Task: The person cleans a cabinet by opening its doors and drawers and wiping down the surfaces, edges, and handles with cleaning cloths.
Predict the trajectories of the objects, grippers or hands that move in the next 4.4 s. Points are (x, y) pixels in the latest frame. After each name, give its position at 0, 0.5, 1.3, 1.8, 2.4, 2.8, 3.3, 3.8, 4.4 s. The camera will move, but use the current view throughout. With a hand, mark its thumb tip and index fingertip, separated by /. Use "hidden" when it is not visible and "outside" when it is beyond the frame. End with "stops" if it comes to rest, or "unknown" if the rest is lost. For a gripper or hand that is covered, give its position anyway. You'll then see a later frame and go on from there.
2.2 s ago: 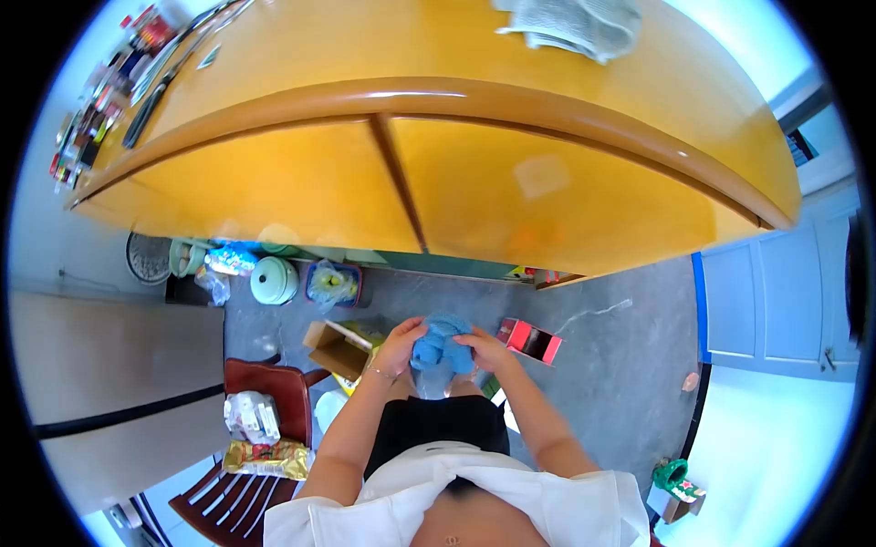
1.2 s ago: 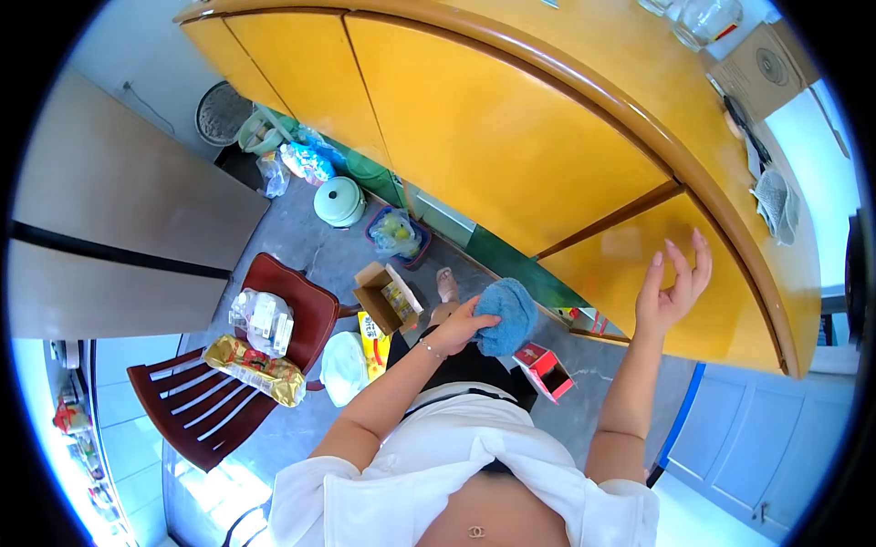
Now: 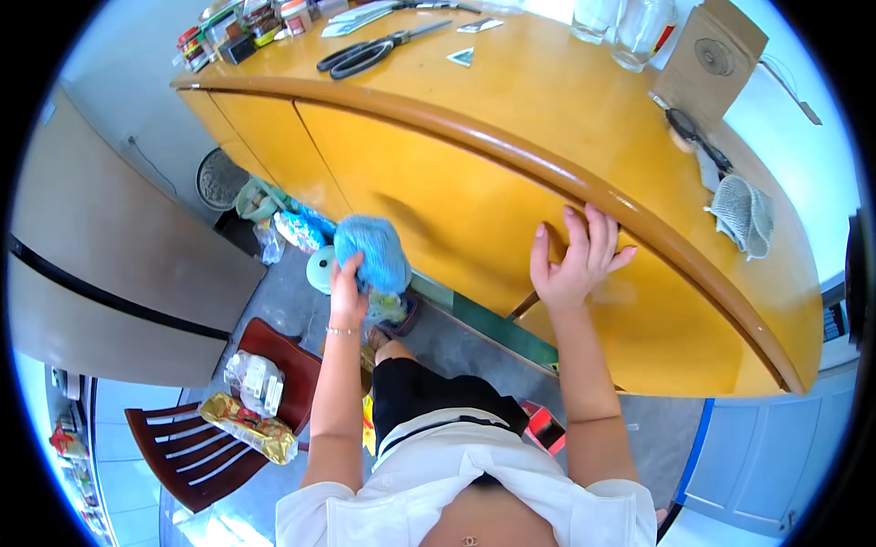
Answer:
blue fluffy towel: (372, 254) (304, 132) (272, 97) (330, 21) (434, 28) stops
gray striped cloth: (743, 215) (743, 215) (743, 215) (743, 215) (736, 216) (604, 294) (540, 211) (551, 243) (548, 270)
large black-handled scissors: (374, 51) (374, 51) (378, 25) stops
left hand: (358, 256)/(355, 242) (274, 128)/(280, 118) (224, 80)/(251, 67) outside (442, 12)/outside (365, 59)/(367, 39) (363, 148)/(362, 109) stops
right hand: (548, 232)/(568, 211) (549, 237)/(568, 217) (331, 60)/(352, 49) (519, 18)/(537, 16) (737, 210)/(755, 212) (602, 305)/(631, 298) (546, 227)/(579, 213) (575, 272)/(587, 247) (580, 287)/(588, 269)

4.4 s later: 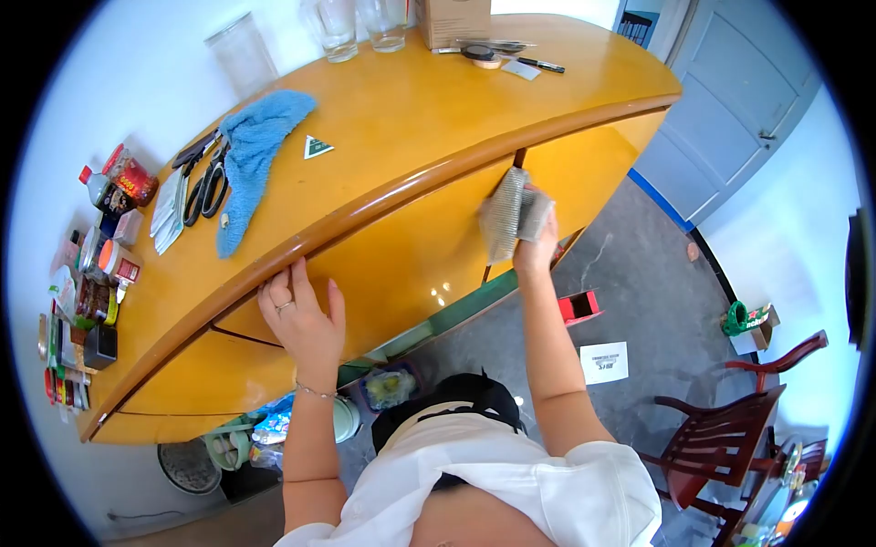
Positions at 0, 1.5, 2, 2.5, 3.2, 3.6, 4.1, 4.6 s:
gray striped cloth: (512, 215) (607, 235) (571, 191) (626, 282) (544, 282) (544, 281) (550, 257) (556, 223)
yellow cabinet door with brown edge strip: (376, 276) (408, 280) (416, 305) (415, 303) (408, 288) (421, 280) (416, 281) (401, 280)
plain yellow cabinet door: (578, 181) (609, 211) (604, 190) (591, 178) stops
left hand: (326, 282)/(298, 259) (356, 278)/(319, 260) (354, 307)/(327, 289) (354, 305)/(328, 288) (356, 290)/(330, 278) (505, 276)/(496, 238) (499, 249)/(493, 224) (490, 231)/(482, 215)
right hand: (537, 201)/(525, 188) (617, 203)/(613, 185) (598, 162)/(585, 150) (652, 239)/(651, 232) (535, 264)/(547, 253) (534, 269)/(547, 255) (538, 238)/(561, 227) (542, 211)/(564, 199)

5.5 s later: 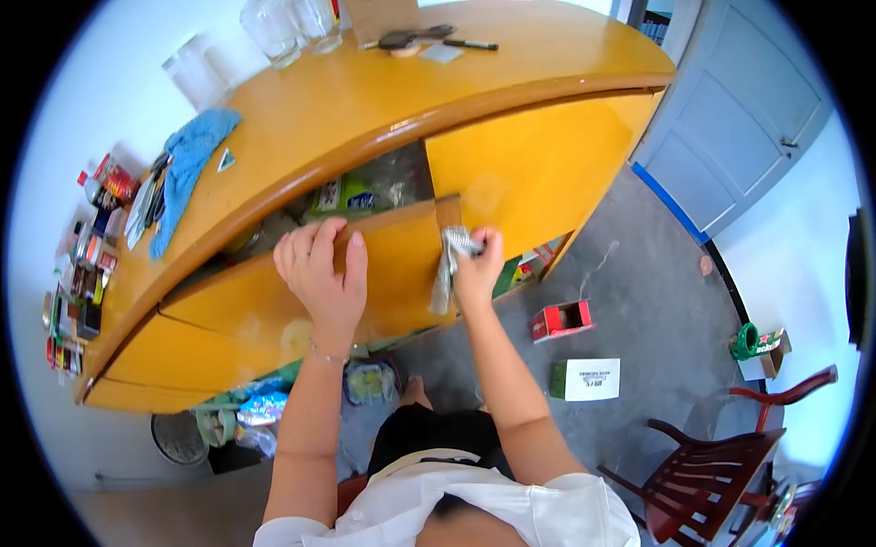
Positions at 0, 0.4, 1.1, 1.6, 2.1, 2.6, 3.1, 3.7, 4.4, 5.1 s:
gray striped cloth: (452, 264) (446, 244) (439, 237) (441, 249) (445, 257) (441, 241) (444, 261) (449, 228) (449, 238) (447, 241)
yellow cabinet door with brown edge strip: (328, 290) (320, 289) (321, 262) (321, 255) (320, 257) (321, 253) (315, 260) (324, 258) stops
left hand: (351, 236)/(342, 222) (352, 226)/(342, 219) (355, 209)/(337, 189) (348, 213)/(332, 191) (347, 216)/(332, 193) (347, 217)/(331, 196) (345, 216)/(329, 191) (451, 250)/(454, 243) (444, 250)/(454, 244) (444, 258)/(453, 252)
right hand: (452, 242)/(472, 238) (449, 222)/(467, 219) (444, 224)/(458, 222) (448, 239)/(458, 235) (446, 244)/(458, 243) (436, 221)/(453, 221) (441, 242)/(455, 241) (450, 226)/(460, 222) (444, 231)/(455, 231) (442, 237)/(454, 239)

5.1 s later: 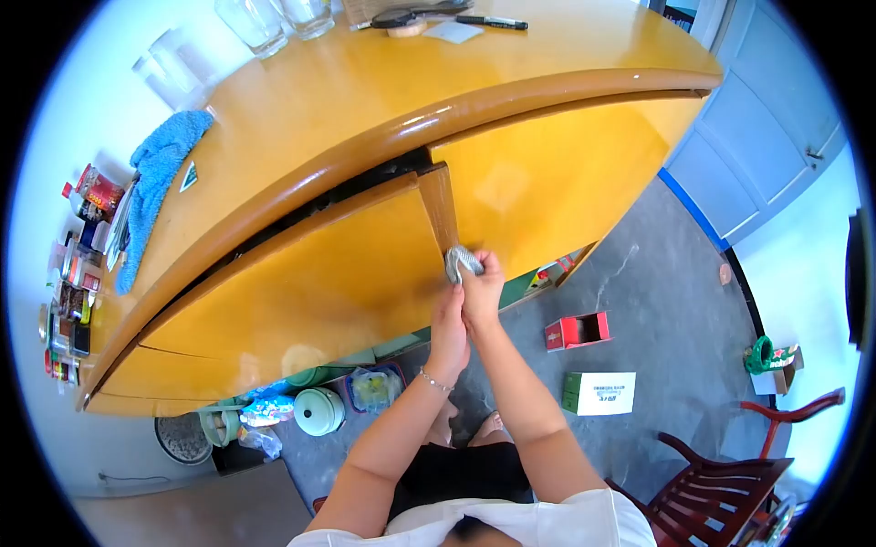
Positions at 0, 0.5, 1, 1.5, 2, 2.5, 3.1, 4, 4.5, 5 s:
gray striped cloth: (460, 264) (459, 271) (460, 268) (458, 258) (460, 272) (462, 269) (464, 277) (469, 300) (468, 305) (467, 311)
left hand: (455, 287)/(467, 278) (461, 296)/(465, 281) (463, 295)/(467, 280) (460, 286)/(465, 272) (463, 298)/(467, 284) (468, 298)/(470, 284) (468, 300)/(474, 290) (473, 314)/(477, 309) (470, 317)/(473, 312) (468, 322)/(474, 323)
right hand: (453, 259)/(467, 261) (451, 262)/(466, 265) (455, 261)/(468, 264) (452, 255)/(469, 253) (454, 269)/(470, 270) (458, 271)/(473, 269) (461, 274)/(476, 275) (466, 300)/(477, 296) (465, 306)/(476, 302) (463, 309)/(474, 306)

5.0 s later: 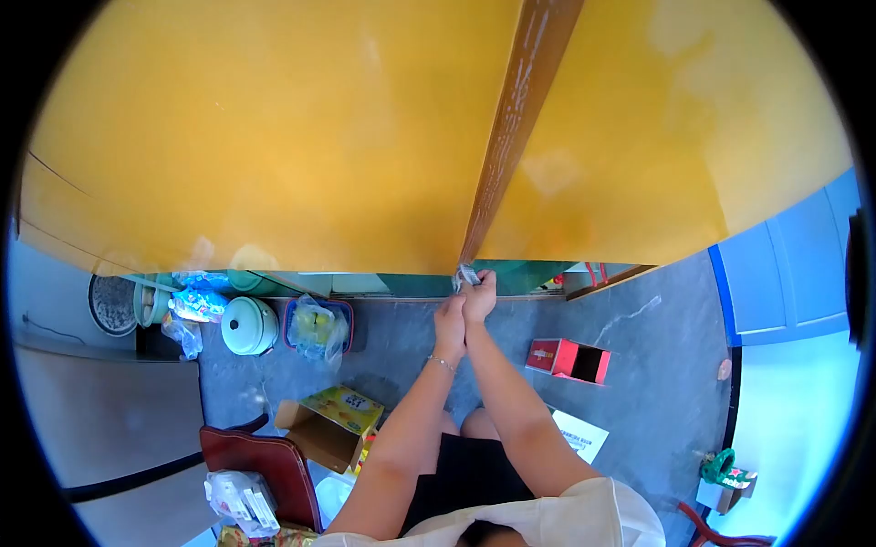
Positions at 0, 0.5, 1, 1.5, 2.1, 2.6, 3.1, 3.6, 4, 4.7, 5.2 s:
gray striped cloth: (465, 278) (475, 267) (473, 270) (474, 269) (468, 278) (471, 312) (483, 311) (472, 271) (468, 276) (596, 55) hidden
left hand: (462, 294)/(470, 298) (474, 291)/(481, 293) (473, 287)/(481, 285) (472, 283)/(481, 287) (474, 288)/(484, 290) (449, 327)/(452, 329) (482, 299)/(476, 289) (474, 283)/(479, 271) (475, 297)/(479, 282) (555, 69)/(578, 68) outside
right hand: (461, 273)/(477, 276) (471, 260)/(490, 265) (469, 265)/(486, 269) (467, 260)/(487, 269) (467, 266)/(485, 273) (482, 286)/(481, 297) (494, 288)/(482, 287) (475, 268)/(472, 257) (466, 285)/(459, 273) (536, 40)/(516, 37) unknown

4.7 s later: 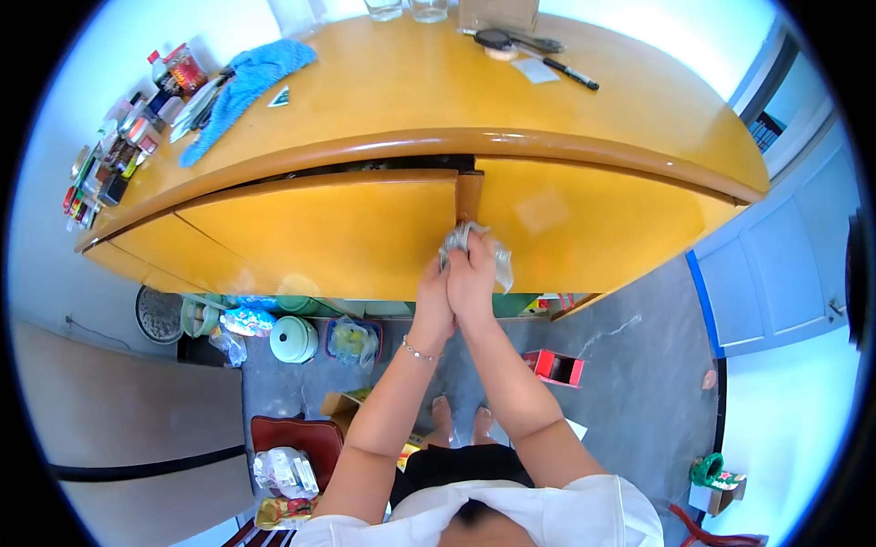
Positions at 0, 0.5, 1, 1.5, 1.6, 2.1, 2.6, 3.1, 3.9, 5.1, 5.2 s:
gray striped cloth: (472, 249) (479, 218) (453, 198) (447, 192) (439, 198) (450, 181) (464, 188) (443, 179) (440, 166) (309, 294) (287, 268)
left hand: (458, 260)/(468, 252) (455, 234)/(465, 221) (441, 247)/(443, 236) (388, 223)/(382, 184) (378, 216)/(375, 173) (412, 213)/(411, 166) (432, 239)/(435, 188) (407, 219)/(412, 167) (409, 239)/(417, 180) (307, 288)/(314, 279) (272, 262)/(276, 256)
right hand: (455, 252)/(453, 245) (460, 223)/(456, 209) (460, 208)/(461, 183) (396, 215)/(393, 191) (386, 208)/(385, 182) (424, 201)/(426, 180) (440, 224)/(445, 202) (414, 205)/(425, 183) (417, 203)/(429, 197) (316, 242)/(320, 249) (327, 233)/(337, 219)

